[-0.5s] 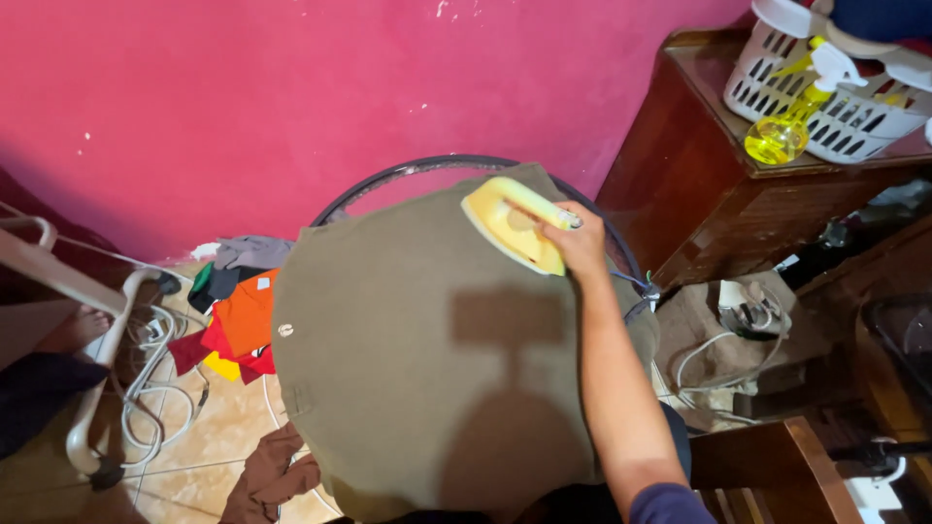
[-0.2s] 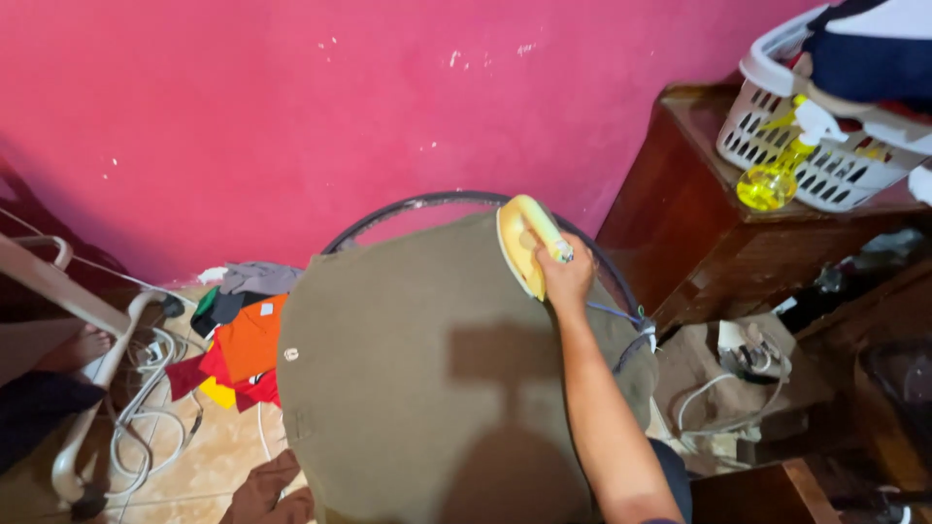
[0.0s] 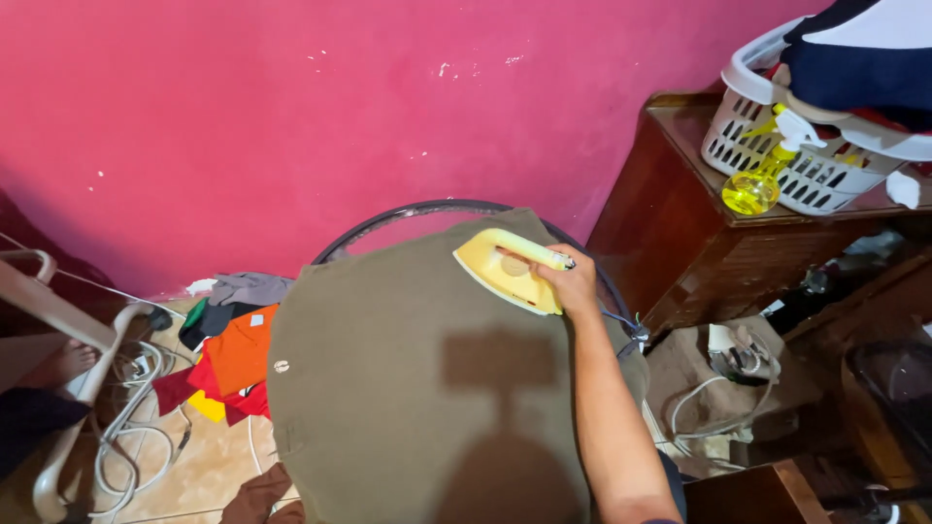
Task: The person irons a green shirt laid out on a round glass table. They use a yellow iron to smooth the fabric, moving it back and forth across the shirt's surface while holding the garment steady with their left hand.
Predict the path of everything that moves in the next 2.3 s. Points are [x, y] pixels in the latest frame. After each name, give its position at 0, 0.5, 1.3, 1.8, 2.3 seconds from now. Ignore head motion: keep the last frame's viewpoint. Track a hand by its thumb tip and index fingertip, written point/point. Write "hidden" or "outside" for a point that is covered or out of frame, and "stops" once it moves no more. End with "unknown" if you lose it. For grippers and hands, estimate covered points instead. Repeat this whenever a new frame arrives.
yellow clothes iron: [511, 269] [510, 264] [515, 253] [494, 262] [534, 246]
left hand: [319, 509]/[311, 462] [503, 371]/[515, 358] [448, 271]/[404, 248] [450, 272]/[400, 247] [397, 261]/[358, 246]
right hand: [532, 267]/[542, 249] [531, 264]/[543, 248] [529, 256]/[547, 244] [514, 262]/[529, 244] [544, 251]/[566, 240]

